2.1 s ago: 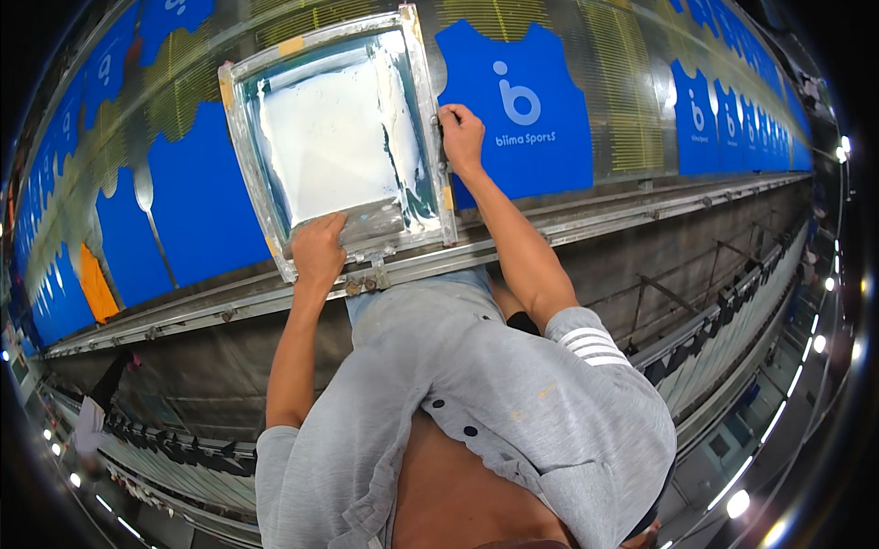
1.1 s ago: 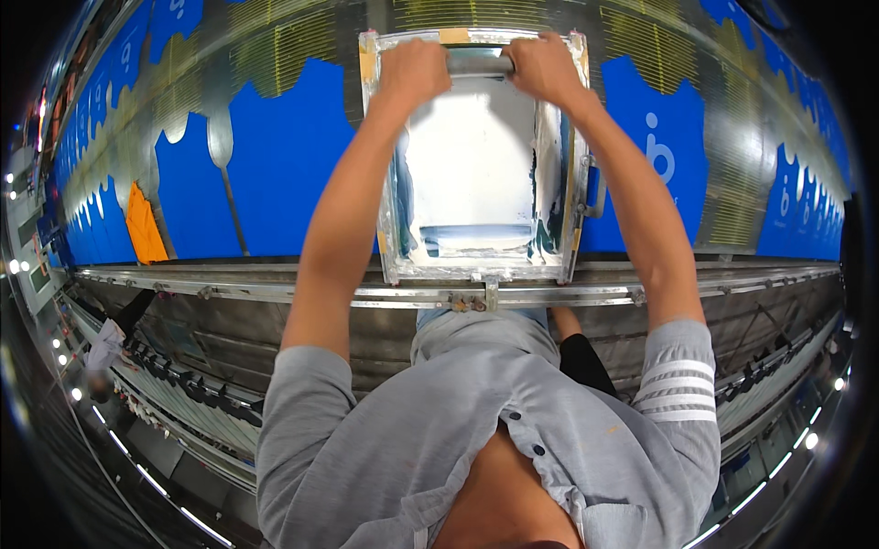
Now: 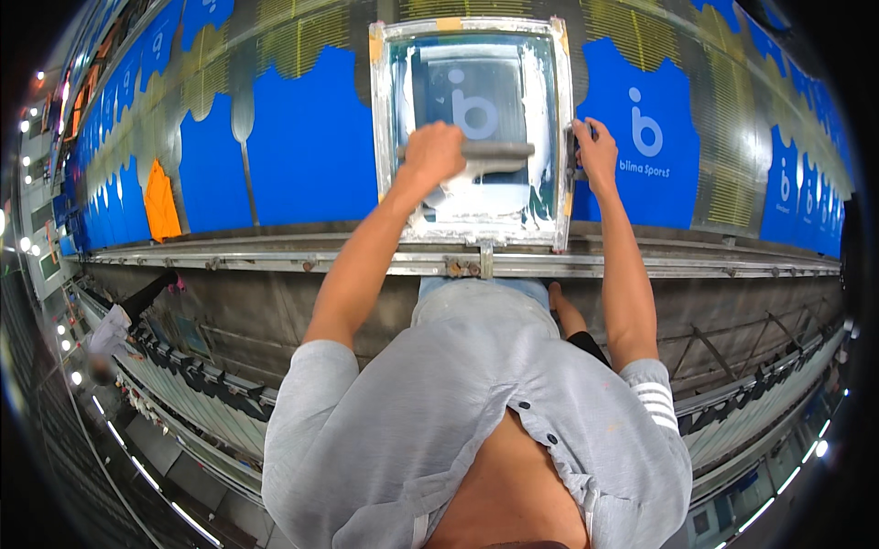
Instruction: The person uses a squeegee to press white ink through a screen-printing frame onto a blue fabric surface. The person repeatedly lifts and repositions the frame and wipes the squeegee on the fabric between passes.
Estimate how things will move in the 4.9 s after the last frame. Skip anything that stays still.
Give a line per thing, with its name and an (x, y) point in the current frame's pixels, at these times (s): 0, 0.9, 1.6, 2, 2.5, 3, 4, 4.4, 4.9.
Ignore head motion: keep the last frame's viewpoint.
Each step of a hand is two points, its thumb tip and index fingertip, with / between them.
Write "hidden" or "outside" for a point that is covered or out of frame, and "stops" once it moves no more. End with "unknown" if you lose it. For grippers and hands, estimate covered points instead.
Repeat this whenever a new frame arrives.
metal screen-printing frame: (472, 132) (475, 128) (332, 135) (328, 143) (317, 144) (317, 144) (333, 144) (333, 144) (262, 152)
flat metal squeegee: (475, 154) (469, 216) (334, 209) (326, 223) (318, 69) (313, 159) (315, 75) (315, 184) (266, 220)
left hand: (447, 157)/(460, 144) (447, 226)/(461, 205) (326, 214)/(328, 211) (318, 228)/(322, 213) (289, 84)/(300, 71) (290, 168)/(301, 155) (297, 84)/(309, 68) (308, 191)/(314, 175) (257, 228)/(262, 213)
right hand: (574, 122)/(584, 121) (590, 105)/(591, 110) (436, 108)/(437, 109) (429, 108)/(437, 105) (349, 64)/(351, 63) (345, 154)/(343, 154) (412, 125)/(437, 123) (412, 112)/(430, 109) (337, 124)/(346, 125)

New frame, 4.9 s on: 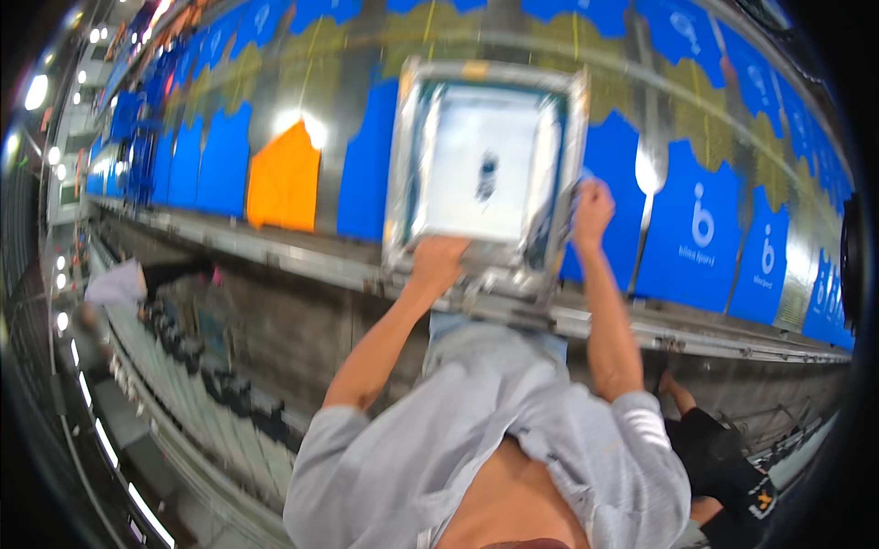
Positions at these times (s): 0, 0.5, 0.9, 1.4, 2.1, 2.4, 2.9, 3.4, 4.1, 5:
metal screen-printing frame: (486, 176) (421, 172) (413, 170) (412, 174) (412, 174) (412, 174) (412, 174) (418, 177) (443, 185) (242, 280)
flat metal squeegee: (470, 255) (408, 243) (406, 249) (428, 106) (407, 231) (405, 248) (422, 98) (402, 249) (309, 242) (232, 363)
left hand: (453, 261)/(467, 245) (400, 245)/(407, 238) (401, 241)/(401, 236) (397, 111)/(409, 104) (379, 229)/(390, 218) (394, 251)/(407, 240) (406, 102)/(419, 94) (393, 256)/(403, 236) (304, 245)/(321, 251) (228, 374)/(236, 362)
right hand: (588, 183)/(586, 186) (521, 177)/(521, 178) (488, 164)/(497, 155) (460, 111)/(455, 106) (426, 244)/(434, 229) (511, 177)/(537, 177) (504, 178)/(515, 182) (507, 173)/(514, 177) (563, 225)/(566, 217) (260, 260)/(265, 249)

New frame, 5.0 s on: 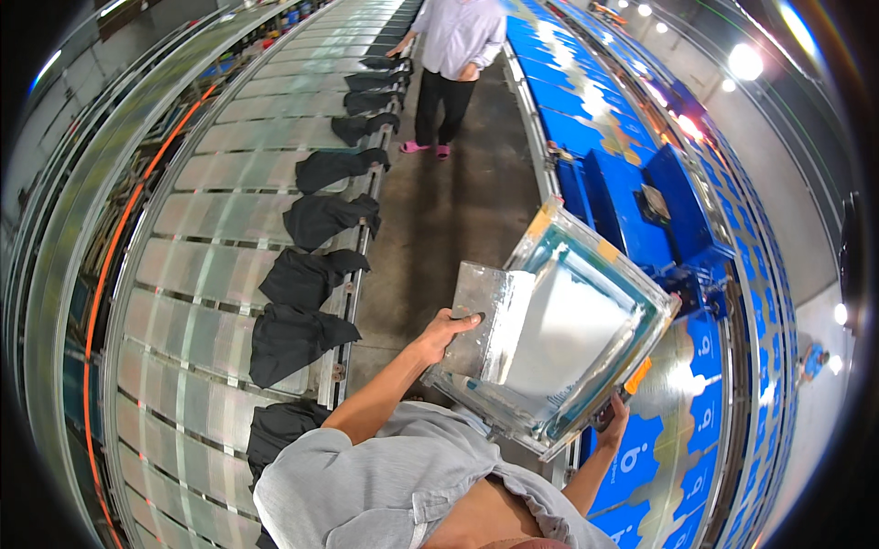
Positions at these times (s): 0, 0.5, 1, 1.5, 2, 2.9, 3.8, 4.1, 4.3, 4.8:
metal screen-printing frame: (560, 329) (517, 224) (545, 182) (586, 183) (575, 178) (577, 180) (567, 235) (559, 252) (554, 253) (550, 256)
flat metal squeegee: (488, 323) (441, 232) (463, 182) (527, 157) (514, 136) (519, 135) (545, 183) (544, 189) (543, 187) (552, 203)
left hand: (478, 318)/(476, 316) (434, 228)/(424, 231) (457, 175)/(461, 178) (519, 147)/(523, 155) (513, 120)/(523, 135) (518, 121)/(533, 140) (544, 171)/(549, 181) (543, 179)/(547, 190) (543, 178)/(546, 188) (545, 204)/(544, 203)
right hand: (614, 395)/(613, 391) (591, 262)/(591, 266) (604, 219)/(601, 223) (613, 232)/(616, 237) (590, 218)/(597, 223) (601, 198)/(612, 213) (601, 281)/(598, 290) (588, 299)/(584, 305) (586, 299)/(582, 303) (581, 293)/(578, 303)

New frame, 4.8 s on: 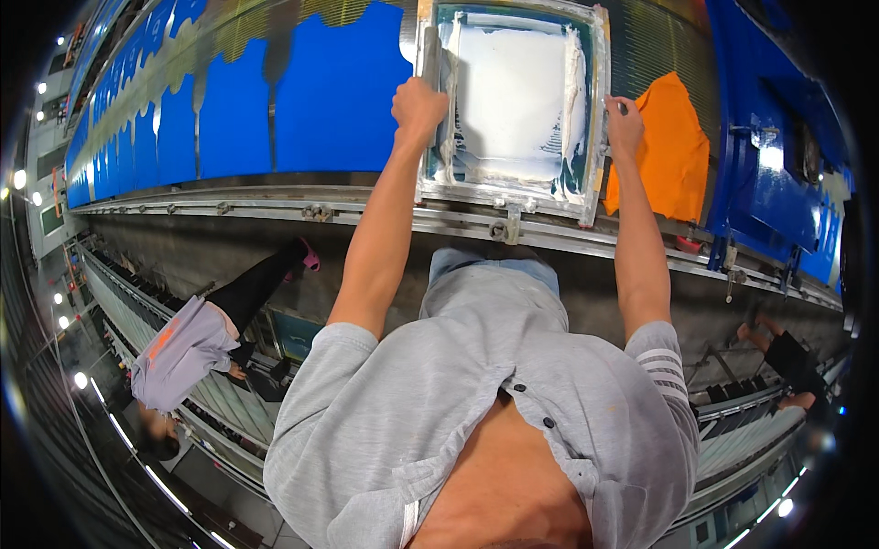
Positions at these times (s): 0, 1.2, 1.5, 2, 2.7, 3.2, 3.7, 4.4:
metal screen-printing frame: (512, 104) (515, 116) (505, 109) (508, 108) (508, 108) (507, 108) (514, 112) (456, 92)
flat metal squeegee: (431, 85) (509, 105) (514, 101) (521, 27) (506, 177) (516, 161) (520, 35) (445, 164)
left hand: (433, 100)/(426, 98) (482, 100)/(484, 100) (493, 98)/(499, 96) (487, 27)/(489, 23) (479, 174)/(490, 164) (494, 163)/(495, 157) (504, 32)/(511, 28) (426, 167)/(440, 152)
right hand: (608, 96)/(613, 102) (613, 104)/(615, 108) (607, 105)/(608, 110) (554, 39)/(547, 31) (540, 186)/(536, 176) (606, 108)/(617, 105) (611, 112)/(615, 112) (562, 86)/(562, 85)

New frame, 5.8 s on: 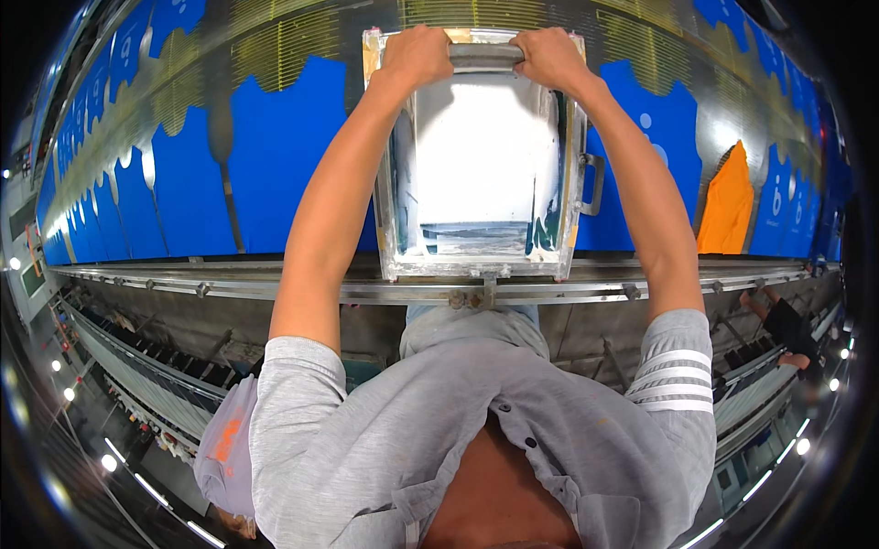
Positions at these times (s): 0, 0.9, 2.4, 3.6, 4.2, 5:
metal screen-printing frame: (477, 154) (477, 154) (348, 153) (311, 155) (289, 163) (289, 163)
flat metal squeegee: (482, 58) (478, 219) (352, 243) (304, 188) (303, 97) (327, 244)
left hand: (438, 66)/(440, 63) (463, 227)/(461, 213) (346, 250)/(350, 235) (296, 180)/(311, 176) (275, 113)/(277, 108) (303, 243)/(307, 236)
right hand: (520, 67)/(517, 58) (530, 196)/(540, 170) (476, 116)/(476, 115) (412, 129)/(417, 126) (337, 93)/(334, 91) (347, 247)/(345, 231)

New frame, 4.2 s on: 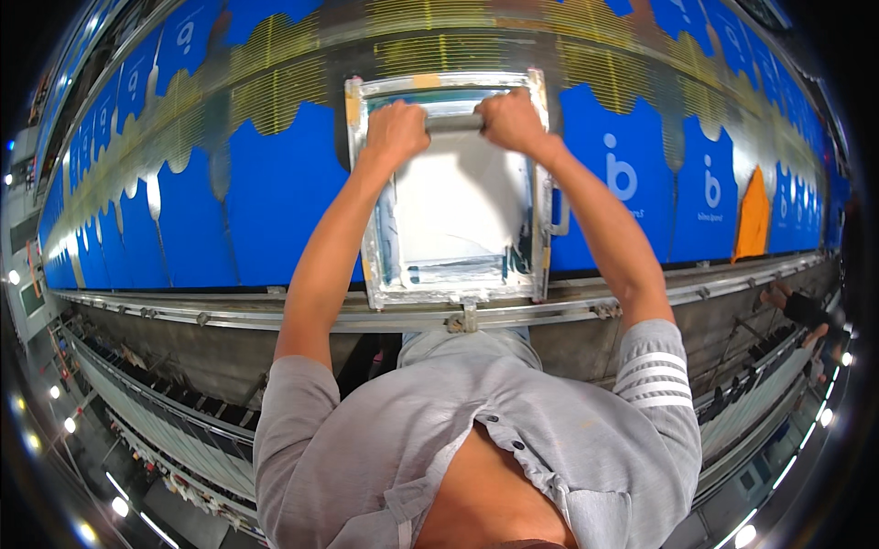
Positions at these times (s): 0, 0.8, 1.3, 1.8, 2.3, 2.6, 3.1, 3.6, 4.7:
metal screen-printing frame: (452, 189) (452, 189) (454, 180) (458, 188) (395, 189) (313, 198) (313, 196) (305, 205) (305, 205)
flat metal squeegee: (452, 122) (467, 278) (460, 221) (455, 171) (410, 268) (328, 266) (327, 267) (311, 177) (330, 257)
left hand: (418, 134)/(418, 130) (437, 278)/(440, 270) (443, 229)/(446, 214) (448, 178)/(454, 166) (402, 274)/(407, 261) (322, 273)/(326, 264) (317, 267)/(321, 265) (291, 187)/(296, 182) (315, 265)/(320, 254)
right hand: (490, 124)/(482, 122) (492, 280)/(489, 264) (550, 172)/(553, 166) (556, 171)/(559, 166) (514, 153)/(512, 155) (420, 166)/(418, 166) (421, 158)/(423, 157) (334, 173)/(338, 172) (361, 204)/(382, 179)

